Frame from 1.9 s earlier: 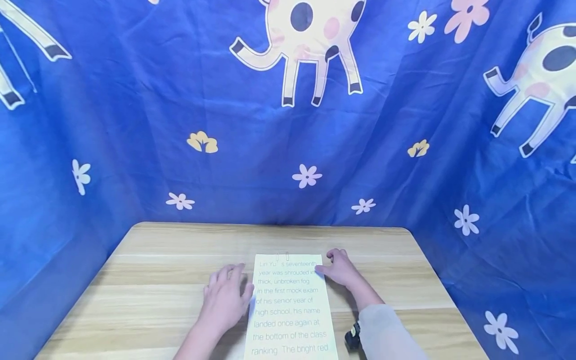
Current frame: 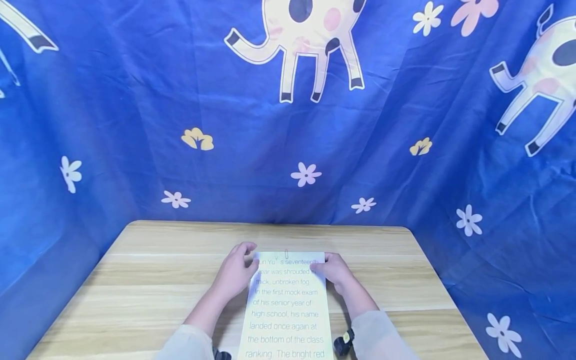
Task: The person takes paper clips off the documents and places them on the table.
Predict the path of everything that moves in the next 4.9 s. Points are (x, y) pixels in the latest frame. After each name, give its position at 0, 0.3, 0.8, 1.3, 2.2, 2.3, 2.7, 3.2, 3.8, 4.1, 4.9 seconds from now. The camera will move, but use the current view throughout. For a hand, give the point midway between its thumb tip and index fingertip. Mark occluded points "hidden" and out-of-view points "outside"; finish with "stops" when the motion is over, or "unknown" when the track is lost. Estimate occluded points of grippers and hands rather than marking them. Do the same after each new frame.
yellow paper clip: (275, 255) (274, 255) (274, 255) (275, 256) (273, 256) (273, 256) (270, 255) (264, 253) (244, 258) (234, 262) hidden
left hand: (241, 254) (247, 250) (259, 253) (260, 259) (260, 258) (260, 258) (256, 256) (250, 255) (229, 259) (220, 264) (217, 268)

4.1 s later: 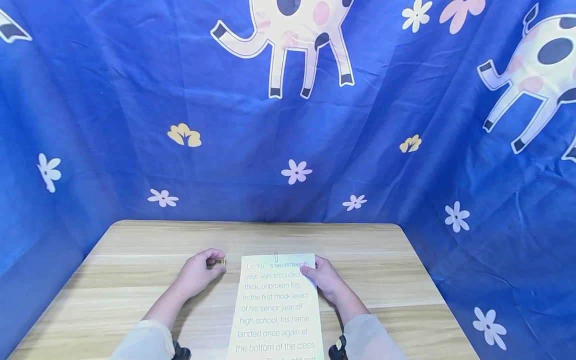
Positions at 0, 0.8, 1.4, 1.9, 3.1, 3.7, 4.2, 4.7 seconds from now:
left hand: (209, 264) (206, 267) (203, 261) (195, 239) (261, 255) stops

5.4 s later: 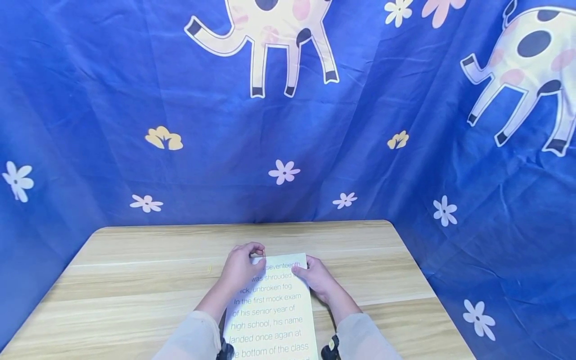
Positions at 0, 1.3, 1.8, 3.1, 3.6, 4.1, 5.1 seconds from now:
dark red paper clip: (264, 253) (214, 251) (216, 264) (218, 269) stops
left hand: (249, 256) (197, 252) (198, 266) (203, 272) (203, 272) (198, 264) (185, 274)

